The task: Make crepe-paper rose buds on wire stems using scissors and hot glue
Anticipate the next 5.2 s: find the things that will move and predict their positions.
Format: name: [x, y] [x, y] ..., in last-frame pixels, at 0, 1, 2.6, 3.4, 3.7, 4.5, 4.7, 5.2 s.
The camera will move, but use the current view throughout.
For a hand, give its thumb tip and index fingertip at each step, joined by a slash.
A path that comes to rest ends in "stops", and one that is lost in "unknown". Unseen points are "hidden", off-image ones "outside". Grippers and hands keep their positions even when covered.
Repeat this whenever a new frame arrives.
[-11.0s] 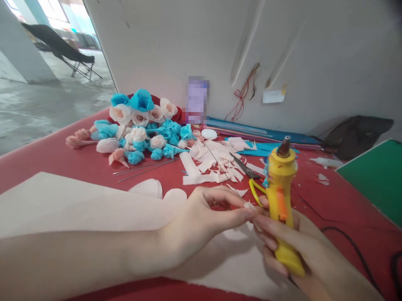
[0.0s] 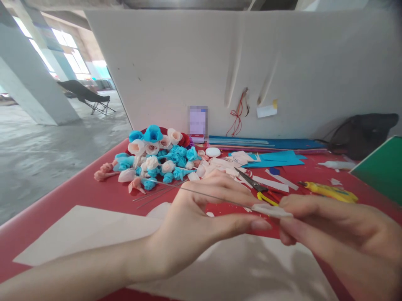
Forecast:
wire stem with pale crepe-paper bud: [267, 210] [264, 226] [248, 192] [254, 205] [253, 201] [257, 208] [262, 216] [265, 228]
left hand: [271, 226]/[276, 215] [271, 235]/[288, 230] [241, 188]/[255, 202] [248, 202]/[257, 214] [245, 197]/[254, 211] [247, 206]/[265, 226] [247, 213]/[263, 235] [261, 221]/[268, 231]

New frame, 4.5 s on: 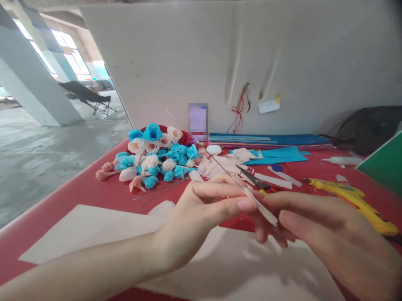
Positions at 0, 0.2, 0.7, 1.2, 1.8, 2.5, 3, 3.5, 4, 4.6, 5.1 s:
wire stem with pale crepe-paper bud: [259, 207] [264, 214] [267, 227] [265, 232] [264, 233] [263, 233] [263, 235] [263, 241] [264, 244] [258, 227] [246, 194]
left hand: [248, 204]/[268, 226] [249, 211]/[265, 234] [263, 220]/[270, 230] [260, 222]/[270, 225] [259, 223]/[268, 227] [261, 223]/[273, 226] [260, 230]/[265, 233] [260, 236]/[266, 243] [258, 238]/[264, 241] [258, 224]/[262, 227] [244, 187]/[243, 199]
right hand: [276, 216]/[255, 231] [271, 204]/[268, 237] [262, 227]/[262, 243] [254, 228]/[258, 242] [255, 229]/[260, 243] [253, 226]/[265, 248] [254, 231]/[265, 253] [250, 235]/[267, 259] [255, 242]/[269, 268] [253, 196]/[260, 230] [267, 175]/[260, 164]

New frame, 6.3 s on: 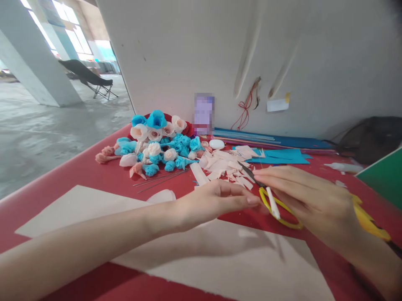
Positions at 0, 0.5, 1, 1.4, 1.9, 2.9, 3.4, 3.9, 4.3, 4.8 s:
wire stem with pale crepe-paper bud: [272, 201] [286, 170] [302, 141] [256, 180] [259, 187] [267, 194] [268, 198] [266, 200] [263, 198] [262, 192]
left hand: [263, 204]/[268, 215] [253, 215]/[252, 218] [223, 171]/[211, 179] [229, 167]/[236, 167] [262, 199]/[262, 201] [269, 206]/[273, 209] [270, 206]/[277, 217] [266, 200]/[269, 220] [257, 185]/[265, 218] [270, 204]/[271, 213]
right hand: [275, 188]/[258, 182] [292, 166]/[281, 167] [292, 168]/[287, 175] [259, 203]/[255, 214] [263, 212]/[253, 211] [263, 208]/[270, 245] [260, 215]/[270, 252] [260, 214]/[270, 257] [255, 211]/[269, 250] [263, 213]/[261, 239]

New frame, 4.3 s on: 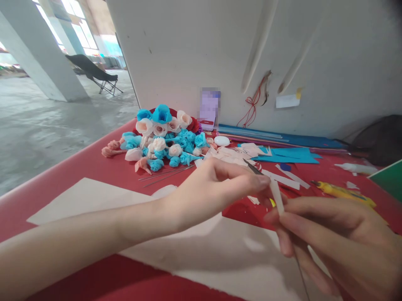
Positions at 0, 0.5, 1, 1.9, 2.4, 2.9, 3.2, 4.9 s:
wire stem with pale crepe-paper bud: [277, 196] [275, 190] [271, 191] [268, 195] [267, 189] [241, 163] [246, 171] [331, 162]
left hand: [270, 182]/[281, 217] [286, 203]/[286, 213] [279, 197]/[279, 212] [270, 188]/[273, 206] [265, 174]/[269, 190] [239, 156]/[242, 168] [242, 161]/[245, 173] unknown
right hand: [268, 209]/[281, 251] [276, 212]/[272, 239] [271, 210]/[275, 237] [251, 212]/[274, 219] [270, 178]/[268, 180] [276, 166]/[280, 173] [277, 173]/[273, 164] [316, 174]/[292, 179]

